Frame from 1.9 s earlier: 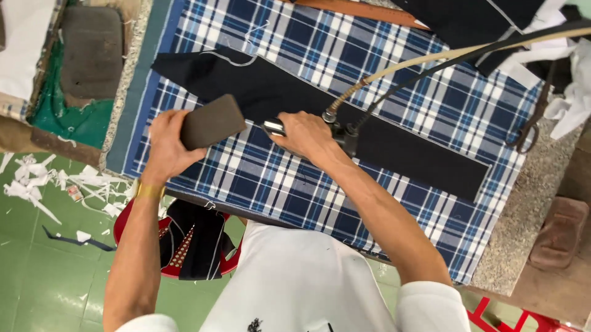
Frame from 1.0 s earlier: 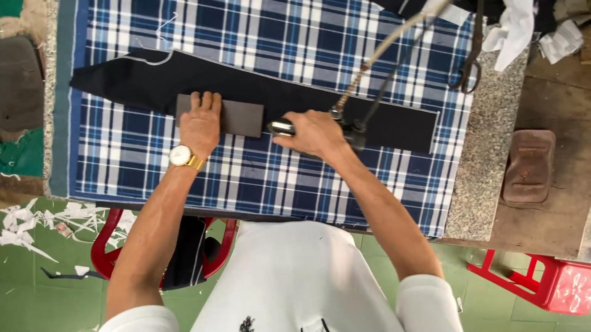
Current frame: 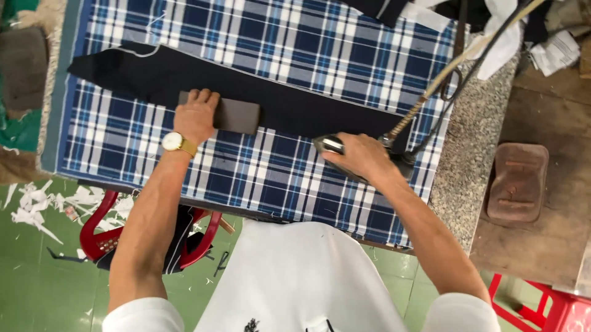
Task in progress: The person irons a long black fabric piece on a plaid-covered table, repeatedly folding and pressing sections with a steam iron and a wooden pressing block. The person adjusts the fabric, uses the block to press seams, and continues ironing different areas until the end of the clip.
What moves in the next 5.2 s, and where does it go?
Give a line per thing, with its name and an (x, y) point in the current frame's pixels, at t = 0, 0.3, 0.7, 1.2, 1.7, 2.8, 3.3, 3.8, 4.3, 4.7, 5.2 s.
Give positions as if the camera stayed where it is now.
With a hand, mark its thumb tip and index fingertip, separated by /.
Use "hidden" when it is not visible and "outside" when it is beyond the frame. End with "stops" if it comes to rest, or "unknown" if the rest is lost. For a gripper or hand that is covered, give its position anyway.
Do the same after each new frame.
steam iron with hose: (362, 159) (404, 171) (402, 168) (350, 145) (291, 124) (406, 163) (426, 170) (463, 186) (496, 174) (363, 106) (168, 66)
brown wooden pressing block: (219, 113) (263, 119) (261, 120) (262, 121) (195, 107) (270, 125) (317, 134) (359, 146) (384, 159) stops
left hand: (206, 126)/(217, 97) (250, 131)/(262, 103) (251, 124)/(261, 102) (247, 128)/(261, 103) (187, 117)/(192, 88) (262, 140)/(270, 112) (305, 146)/(319, 118) (349, 163)/(362, 130) (283, 151)/(271, 137) (225, 168)/(210, 152) (223, 166)/(211, 152)
right hand: (322, 157)/(335, 148) (373, 167)/(387, 160) (375, 169)/(388, 153) (321, 149)/(332, 133) (250, 138)/(263, 115) (369, 157)/(377, 153) (388, 163)/(395, 158) (433, 168)/(446, 177) (469, 154)/(489, 152) (347, 105)/(361, 93) (132, 71)/(160, 60)

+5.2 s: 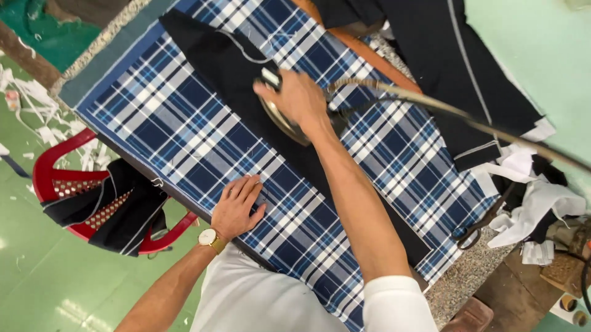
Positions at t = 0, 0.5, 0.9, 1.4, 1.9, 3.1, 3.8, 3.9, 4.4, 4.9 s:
steam iron with hose: (295, 111) (318, 141) (398, 214) (458, 277) outside outside stops
long black fabric piece: (294, 149) (294, 149) (294, 149) (294, 149) (294, 149) (294, 149) (341, 165) (350, 178) (312, 192) (295, 170)
left hand: (267, 205)/(262, 184) (268, 205)/(262, 185) (270, 207)/(265, 186) (299, 220)/(298, 205) (383, 276)/(402, 261) (361, 244)/(371, 233) (249, 130)/(249, 114) (242, 120)/(244, 107) (194, 96)/(197, 91) (203, 76)/(188, 61)
right hand: (255, 88)/(279, 85) (286, 128)/(304, 128) (374, 211)/(386, 208) (453, 260)/(462, 275) outside (404, 273)/(408, 271) (499, 296)/(494, 298) (529, 323)/(526, 321) (470, 329)/(471, 325) (423, 283)/(433, 283)

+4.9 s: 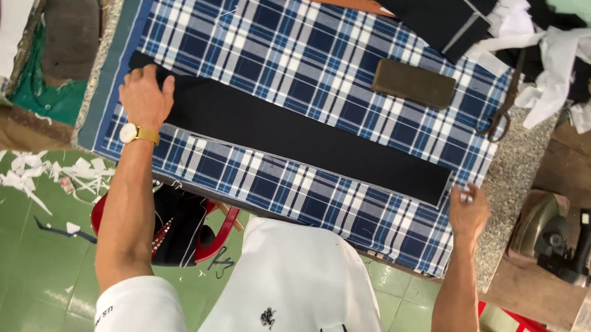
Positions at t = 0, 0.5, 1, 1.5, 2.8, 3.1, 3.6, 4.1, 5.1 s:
left hand: (171, 78)/(154, 70) (172, 112)/(170, 120) (165, 111)/(165, 116) (148, 105)/(139, 97) (204, 151)/(199, 128) (203, 145)/(197, 130) (250, 126)/(241, 94) (279, 136)/(274, 104) (333, 161)/(339, 134)
right hand: (456, 186)/(468, 184) (440, 192)/(451, 192) (439, 193)/(449, 190) (437, 193)/(448, 190) (428, 184)/(457, 181) (429, 183)/(461, 181) (399, 160)/(423, 148) (367, 157)/(392, 139) (433, 211)/(456, 202)

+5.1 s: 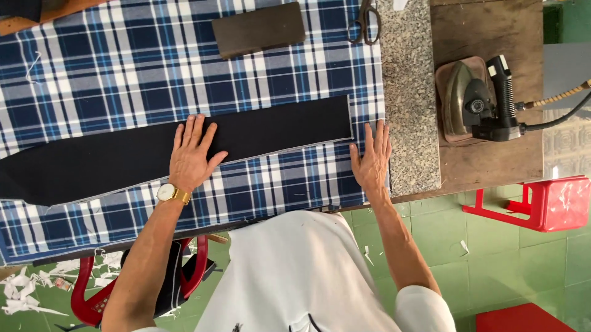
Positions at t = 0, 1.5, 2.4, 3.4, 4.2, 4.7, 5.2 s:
steam iron with hose: (478, 103) (478, 103) (481, 116) (332, 104) (304, 106) (201, 124) (304, 99)
left hand: (228, 152)/(216, 123) (321, 165)/(311, 140) (316, 164)/(307, 142) (317, 164)/(307, 141) (317, 175)/(306, 144) (317, 180)/(308, 149) (313, 178)/(303, 147)
right hand: (350, 144)/(366, 124) (370, 128)/(377, 110) (481, 92)/(491, 100) (302, 112)/(313, 98) (271, 128)/(277, 108) (156, 153)/(167, 133) (269, 121)/(288, 108)

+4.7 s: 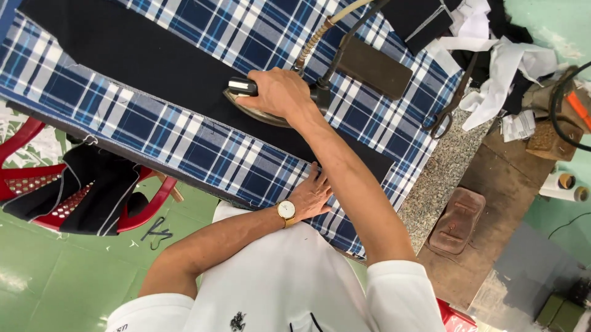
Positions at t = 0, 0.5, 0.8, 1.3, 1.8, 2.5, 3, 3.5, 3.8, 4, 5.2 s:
steam iron with hose: (275, 100) (370, 145) (414, 170) (379, 163) (300, 147) (399, 188) (371, 158) (262, 87) (272, 98) (312, 123) (416, 174)
brown wooden pressing block: (373, 67) (373, 67) (373, 67) (373, 67) (373, 67) (373, 67) (373, 67) (373, 67) (373, 67) (373, 67) (324, 125)
left hand: (329, 211)/(340, 182) (328, 207)/(339, 178) (329, 206)/(339, 179) (270, 162)/(264, 129) (242, 149)/(233, 117) (211, 97)/(199, 64) (207, 92)/(207, 55) (205, 92)/(203, 55) (206, 92)/(207, 57) (225, 94)/(224, 56) (309, 141)/(330, 110)
right hand: (238, 100)/(254, 90) (346, 145)/(363, 145) (395, 163)/(409, 166) (353, 161)/(365, 154) (260, 153)/(277, 144) (392, 174)/(403, 176) (353, 147)/(370, 143) (215, 87)/(236, 83) (230, 96)/(250, 97) (270, 120)/(289, 120) (390, 164)/(403, 173)

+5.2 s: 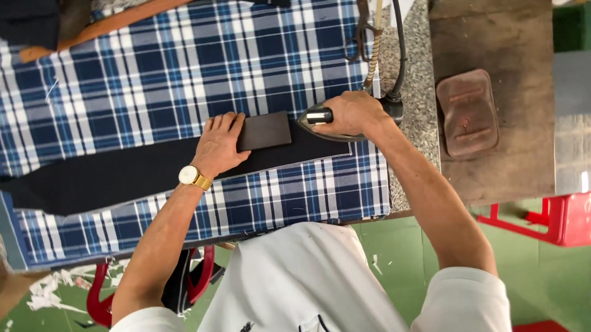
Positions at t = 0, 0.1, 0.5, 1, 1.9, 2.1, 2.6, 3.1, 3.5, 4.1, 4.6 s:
steam iron with hose: (346, 120) (333, 120) (279, 125) (276, 125) (392, 131) (428, 137) (487, 115) (486, 117) stops
brown wooden pressing block: (249, 133) (237, 136) (190, 143) (189, 144) (297, 124) (316, 120) (314, 120) (316, 120) (315, 121) (248, 73) (248, 73)
left hand: (248, 154)/(243, 117) (238, 157)/(231, 119) (194, 164)/(177, 130) (193, 162)/(176, 128) (292, 144)/(289, 113) (307, 136)/(307, 104) (304, 129)/(307, 104) (306, 130)/(308, 102) (305, 137)/(309, 105) (316, 166)/(309, 156) (318, 159)/(318, 157)
right hand: (312, 130)/(335, 126) (298, 132)/(322, 131) (245, 151)/(255, 122) (244, 148)/(255, 127) (359, 132)/(382, 137) (400, 120)/(424, 131) (485, 86)/(496, 104) (502, 76)/(512, 82) (396, 126)/(395, 119) (340, 121)/(340, 110) (337, 122)/(340, 118)

